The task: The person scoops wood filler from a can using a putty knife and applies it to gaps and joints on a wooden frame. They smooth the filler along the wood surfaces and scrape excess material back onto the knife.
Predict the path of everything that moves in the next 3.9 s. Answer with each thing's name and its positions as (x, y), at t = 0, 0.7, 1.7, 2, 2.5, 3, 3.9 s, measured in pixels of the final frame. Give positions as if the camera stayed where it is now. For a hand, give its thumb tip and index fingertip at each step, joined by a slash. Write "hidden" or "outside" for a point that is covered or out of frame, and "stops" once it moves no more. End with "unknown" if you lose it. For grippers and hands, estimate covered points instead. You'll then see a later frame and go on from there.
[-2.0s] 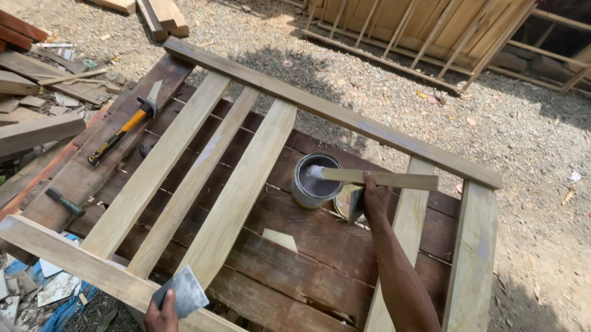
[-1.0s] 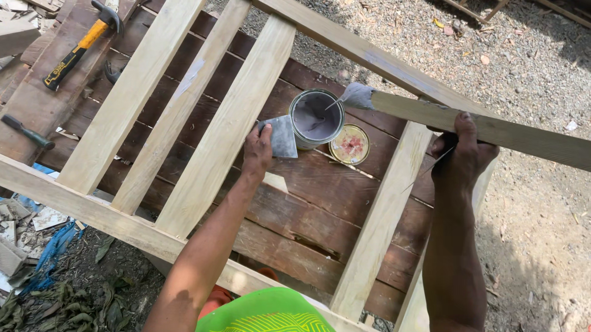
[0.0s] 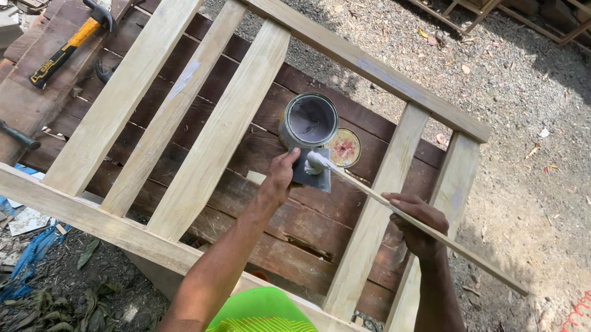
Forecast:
long flat wooden stirring stick: (406, 218) (456, 206) (469, 188) (381, 123) (364, 110) stops
square metal scraper with a blob of filler: (312, 170) (309, 181) (298, 192) (252, 258) (151, 300) (130, 303) (169, 277)
plain dark metal scraper blade: (430, 225) (429, 258) (453, 235) (363, 158) (302, 232) (293, 272) (287, 304)
left hand: (296, 149)/(307, 153) (299, 165)/(307, 173) (280, 175)/(294, 183) (230, 239)/(242, 242) (123, 302)/(144, 292) (98, 303)/(122, 292) (144, 267)/(163, 262)
right hand: (397, 215)/(394, 201) (446, 204)/(439, 204) (482, 179)/(468, 185) (376, 119)/(375, 120) (316, 204)/(306, 223) (301, 256)/(296, 258) (293, 301)/(291, 293)

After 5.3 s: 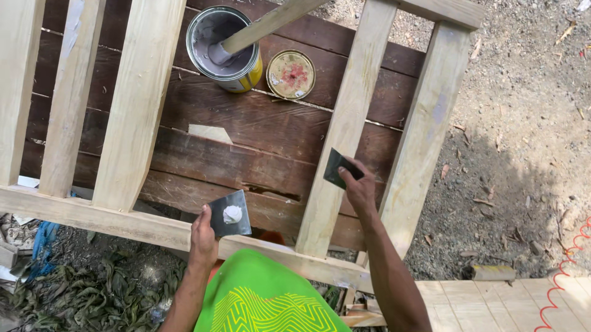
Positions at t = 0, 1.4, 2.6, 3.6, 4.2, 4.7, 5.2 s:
square metal scraper with a blob of filler: (230, 215) (234, 219) (235, 206) (288, 202) (271, 196) (233, 215) (225, 225)
plain dark metal scraper blade: (342, 170) (295, 70) (305, 95) (303, 210) (303, 186) (312, 89) (297, 72)
left hand: (204, 206)/(221, 202) (212, 211)/(228, 212) (214, 199)/(231, 199) (272, 185)/(291, 195) (254, 181)/(269, 189) (215, 206)/(229, 205) (207, 222)/(219, 220)
right hand: (340, 170)/(342, 159) (307, 69)/(294, 73) (305, 94)/(298, 87) (314, 231)/(303, 218) (315, 200)/(307, 188) (315, 92)/(310, 88) (307, 75)/(300, 73)

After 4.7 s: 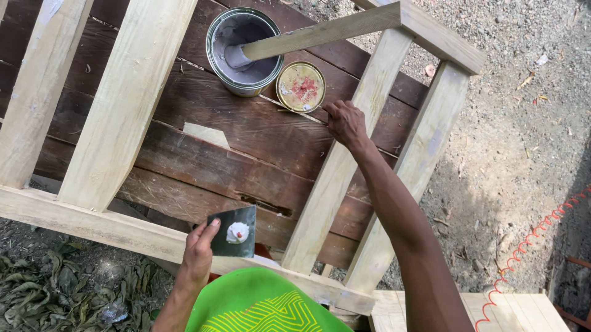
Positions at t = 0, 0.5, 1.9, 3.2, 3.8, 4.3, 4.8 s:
square metal scraper with a blob of filler: (233, 232) (218, 238) (217, 235) (219, 235) (219, 234) (224, 216) (257, 214)
plain dark metal scraper blade: (327, 109) (311, 86) (311, 89) (310, 90) (309, 87) (320, 115) (282, 228)
left hand: (215, 221)/(228, 221) (198, 233)/(210, 231) (197, 231)/(211, 228) (198, 230)/(211, 228) (199, 230)/(211, 227) (204, 213)/(219, 209) (243, 205)/(257, 211)
right hand: (330, 113)/(326, 108) (321, 91)/(313, 88) (322, 88)/(312, 89) (321, 91)/(311, 91) (320, 87)/(310, 88) (320, 117)/(315, 109) (293, 241)/(286, 232)

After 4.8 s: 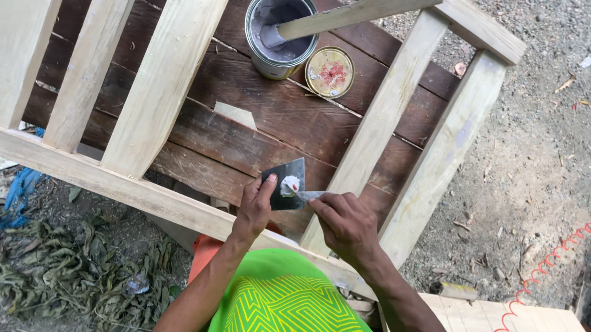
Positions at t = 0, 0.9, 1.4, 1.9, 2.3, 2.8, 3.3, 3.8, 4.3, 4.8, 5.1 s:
square metal scraper with a blob of filler: (284, 185) (269, 231) (261, 254) (255, 259) (249, 268) (237, 275) (246, 269) (244, 267) (246, 272) (251, 237) (235, 253)
plain dark metal scraper blade: (310, 196) (295, 249) (298, 265) (281, 275) (273, 281) (278, 285) (272, 281) (278, 279) (286, 272) (294, 227) (273, 253)
left hand: (272, 176)/(285, 184) (256, 229)/(269, 232) (250, 246)/(262, 247) (246, 258)/(258, 255) (239, 265)/(252, 259) (225, 271)/(239, 263) (235, 270)/(248, 262) (233, 270)/(246, 259) (233, 272)/(250, 259) (237, 244)/(249, 223) (215, 266)/(233, 240)
right hand: (320, 210)/(314, 200) (293, 273)/(284, 260) (289, 280)/(281, 271) (281, 288)/(272, 280) (275, 302)/(265, 290) (268, 299)/(259, 292) (269, 300)/(260, 291) (271, 294)/(264, 286) (273, 290)/(268, 278) (284, 240)/(281, 238) (273, 276)/(263, 267)

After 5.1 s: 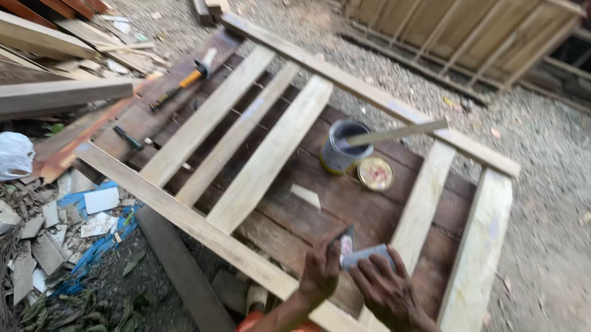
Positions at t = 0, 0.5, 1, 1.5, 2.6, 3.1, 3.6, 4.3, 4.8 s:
square metal scraper with a blob of filler: (345, 244) (342, 250) (350, 256) (349, 256) (412, 320) (407, 323) outside (425, 315) outside
plain dark metal scraper blade: (366, 257) (370, 261) (383, 262) (381, 257) outside outside outside outside outside
left hand: (335, 247)/(340, 241) (336, 252)/(342, 251) (339, 252)/(344, 247) (334, 248)/(345, 255) (396, 271)/(422, 294) (394, 271)/(418, 295) (389, 295)/(408, 324) (407, 291)/(393, 311) outside
right hand: (365, 279)/(359, 268) (365, 282)/(360, 268) (373, 285)/(367, 274) (380, 273)/(375, 263) outside outside outside outside outside

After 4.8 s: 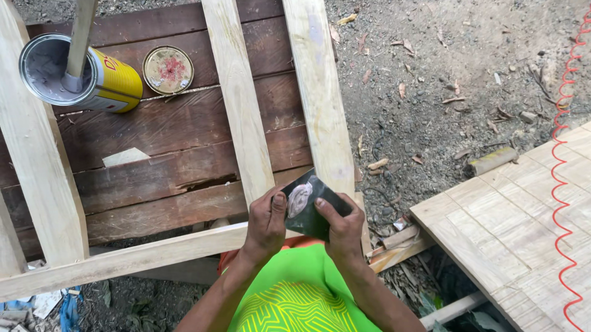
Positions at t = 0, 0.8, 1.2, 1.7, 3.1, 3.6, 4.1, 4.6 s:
square metal scraper with a blob of filler: (298, 196) (312, 186) (306, 194) (278, 183) (295, 229) (323, 183) (368, 150) (351, 120)
plain dark metal scraper blade: (319, 211) (341, 187) (346, 217) (323, 193) (343, 233) (440, 157) (539, 118) (530, 72)
left hand: (282, 191)/(295, 189) (287, 168)/(304, 171) (277, 179)/(295, 180) (259, 188)/(276, 175) (269, 213)/(289, 205) (296, 184)/(307, 172) (351, 153)/(353, 142) (337, 127)/(335, 117)
right hand: (319, 203)/(319, 199) (340, 211)/(344, 198) (345, 219)/(342, 199) (330, 187)/(329, 173) (350, 242)/(349, 223) (459, 148)/(446, 145) (543, 110)/(530, 102) (540, 60)/(526, 57)

